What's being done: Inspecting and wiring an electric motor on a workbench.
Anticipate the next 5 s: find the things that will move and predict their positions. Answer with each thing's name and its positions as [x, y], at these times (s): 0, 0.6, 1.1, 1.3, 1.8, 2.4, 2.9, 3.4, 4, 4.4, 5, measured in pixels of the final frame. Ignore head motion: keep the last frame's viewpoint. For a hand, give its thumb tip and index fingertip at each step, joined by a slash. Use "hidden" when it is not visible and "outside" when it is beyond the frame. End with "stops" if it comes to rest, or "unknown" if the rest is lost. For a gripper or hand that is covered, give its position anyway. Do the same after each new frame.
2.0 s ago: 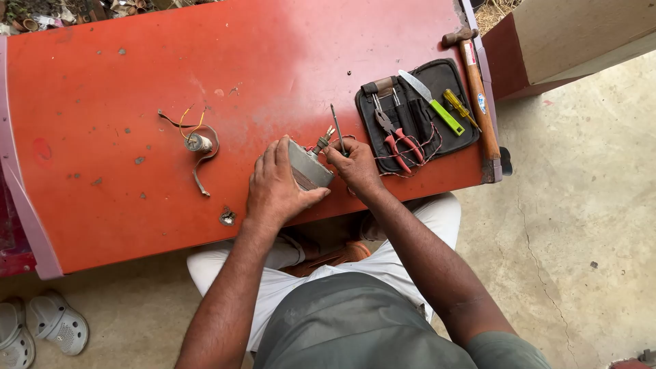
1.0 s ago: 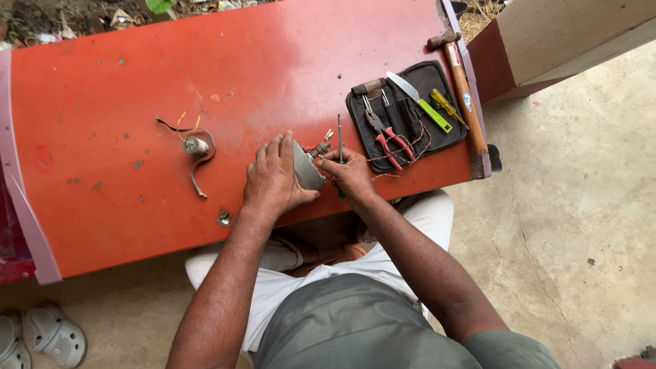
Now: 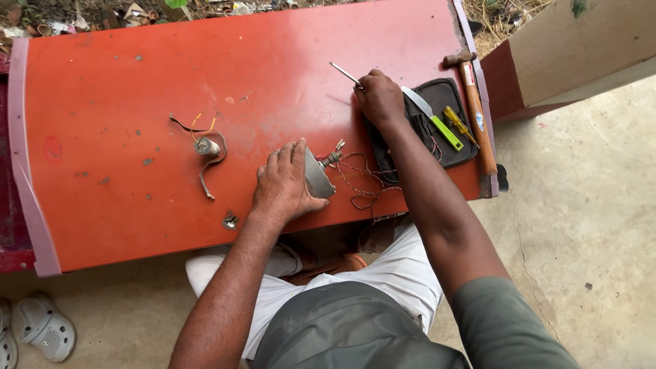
green-handled screwdriver: [360, 85] [302, 96] [235, 121] [231, 120] [260, 113] [424, 127] [414, 130] [417, 134] stops
metal shaft collar: [333, 158] [333, 158] [333, 158] [333, 158] [333, 158] [333, 158] [333, 158] [341, 165] [343, 173] [338, 172] [344, 173]
left hand: [323, 205]/[299, 139] [323, 204]/[298, 139] [319, 201]/[298, 145] [319, 201]/[298, 146] [324, 202]/[300, 139] [320, 207]/[297, 140] [321, 206]/[299, 138] [318, 212]/[308, 140] [314, 216]/[315, 144] stops
right hand: [357, 89]/[359, 88] [304, 108]/[306, 104] [237, 132]/[242, 127] [229, 138]/[237, 129] [262, 124]/[262, 114] [414, 131]/[424, 117] [405, 142]/[414, 126] [337, 174]/[333, 159] [339, 181]/[337, 168] [337, 163]/[339, 182] [340, 182]/[337, 160]

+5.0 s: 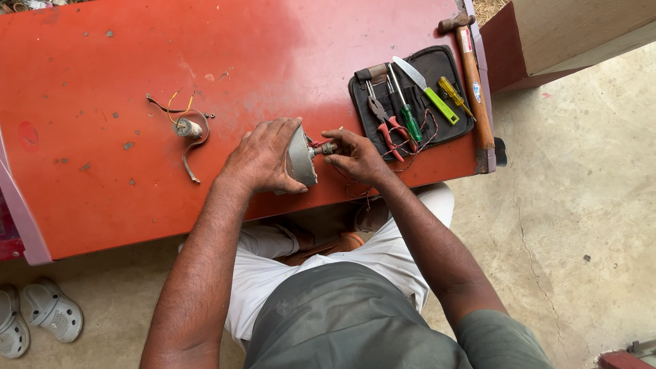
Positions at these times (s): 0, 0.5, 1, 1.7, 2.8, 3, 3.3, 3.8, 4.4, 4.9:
green-handled screwdriver: [405, 106] [405, 106] [405, 106] [405, 106] [405, 106] [405, 106] [405, 106] [411, 108] [354, 197] [340, 183]
metal shaft collar: [329, 149] [328, 148] [328, 147] [328, 148] [330, 147] [331, 147] [323, 134] stops
left hand: [299, 193]/[296, 118] [299, 195]/[295, 118] [299, 192]/[295, 117] [299, 195]/[297, 118] [300, 193]/[296, 117] [300, 192]/[296, 116] [300, 193]/[296, 117] [301, 195]/[296, 118] [304, 187]/[288, 113] [311, 185]/[280, 114]
right hand: [327, 159]/[322, 136] [324, 153]/[324, 150] [328, 155]/[325, 141] [326, 149]/[325, 153] [326, 157]/[323, 143] [327, 156]/[324, 142] [391, 131]/[390, 126] [413, 127]/[420, 115] [359, 206]/[351, 199] [341, 191]/[332, 179]

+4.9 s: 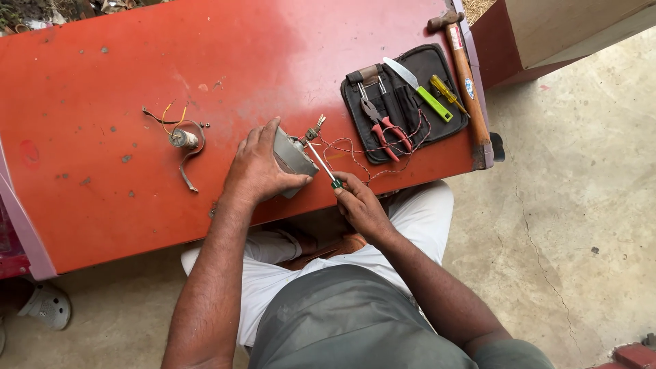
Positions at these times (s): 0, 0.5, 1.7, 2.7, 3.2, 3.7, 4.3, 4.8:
right hand: [336, 189]/[328, 178] [339, 186]/[330, 177] [339, 185]/[328, 171] [339, 177]/[326, 160] [341, 175]/[329, 159] [324, 163]/[311, 153] stops

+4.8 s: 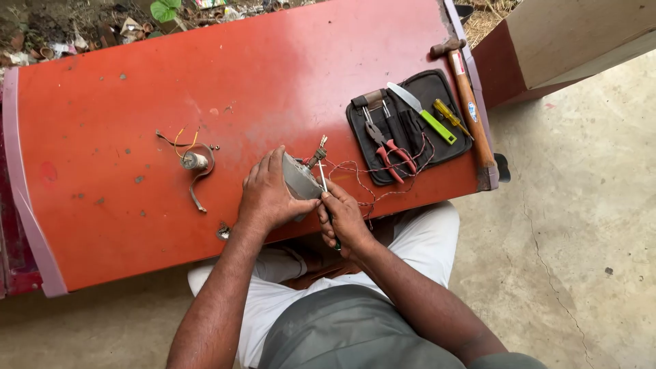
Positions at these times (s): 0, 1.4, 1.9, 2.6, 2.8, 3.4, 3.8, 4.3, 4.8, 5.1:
grey electric motor with wires: [298, 180] [301, 183] [301, 185] [297, 182] [293, 181] [274, 178] stops
green-handled screwdriver: [328, 205] [331, 202] [327, 206] [390, 134] [390, 143] stops
metal shaft collar: [320, 154] [320, 154] [320, 154] [320, 154] [320, 154] [323, 166] stops
left hand: [315, 204]/[278, 146] [312, 203]/[291, 157] [313, 205]/[293, 159] [313, 213]/[276, 148] [297, 216]/[290, 145] [304, 180]/[295, 163] [306, 178]/[300, 168] stops
right hand: [325, 195]/[316, 179] [327, 189]/[314, 177] [327, 194]/[317, 179] [380, 137]/[387, 124] [343, 149]/[345, 139] [320, 166]/[316, 165] [321, 165]/[315, 162] [319, 163]/[317, 164] [323, 170]/[319, 161] [325, 161]/[319, 160]

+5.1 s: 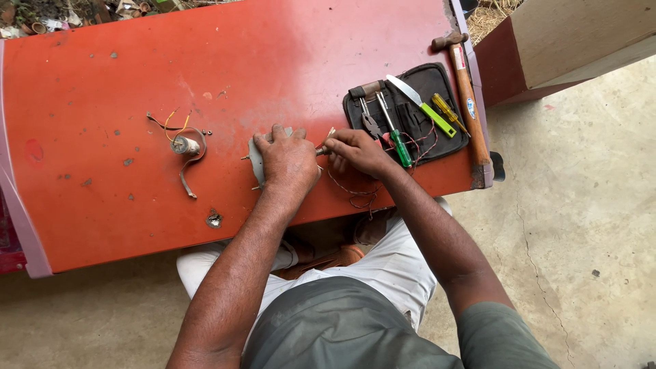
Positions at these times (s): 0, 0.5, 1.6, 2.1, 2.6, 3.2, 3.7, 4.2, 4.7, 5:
grey electric motor with wires: [274, 161] [273, 160] [273, 160] [275, 159] [273, 159] [274, 159] [276, 160] [277, 159] [284, 158] [286, 170]
metal shaft collar: [327, 150] [328, 149] [328, 146] [329, 148] [329, 148] [330, 146] [332, 148] [353, 129] [340, 133] [330, 123]
left hand: [307, 164]/[301, 158] [307, 164]/[300, 157] [304, 164]/[299, 157] [307, 163]/[301, 158] [307, 162]/[302, 155] [306, 162]/[300, 155] [307, 165]/[301, 156] [307, 162]/[303, 155] [333, 177]/[306, 133] [317, 197]/[277, 142]
right hand: [327, 147]/[322, 146] [327, 152]/[323, 146] [327, 153]/[325, 147] [329, 146]/[324, 147] [329, 139]/[327, 151] [331, 151]/[326, 143] [334, 156]/[329, 144] [361, 139]/[355, 141] [344, 139]/[340, 126] [333, 129]/[333, 118]

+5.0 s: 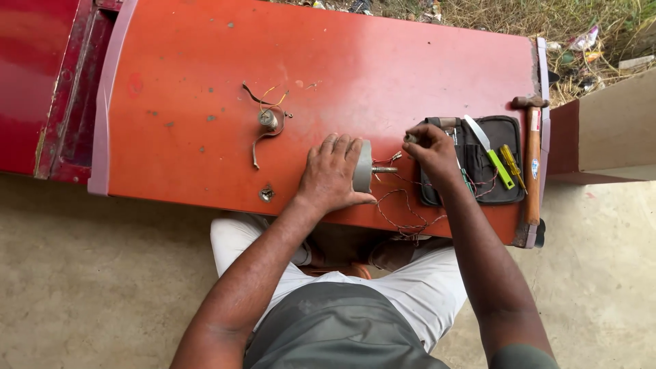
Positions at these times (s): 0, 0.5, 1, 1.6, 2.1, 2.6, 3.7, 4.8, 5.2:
grey electric motor with wires: [355, 167] [359, 169] [368, 176] [364, 169] stops
metal shaft collar: [411, 138] [311, 119] [299, 107] stops
left hand: [373, 203]/[357, 139] [373, 203]/[358, 144] [375, 204]/[361, 149] [369, 204]/[366, 138] [361, 207]/[369, 140] [361, 207]/[368, 139] [363, 207]/[371, 140] [361, 207]/[368, 139] [354, 207]/[365, 138]
right hand: [405, 145]/[407, 135] [314, 121]/[316, 113] [306, 112]/[299, 102] [396, 171]/[392, 168] [389, 169]/[384, 168] [381, 176]/[377, 169] [385, 177]/[384, 170] [390, 178]/[390, 169] [397, 180]/[398, 170]

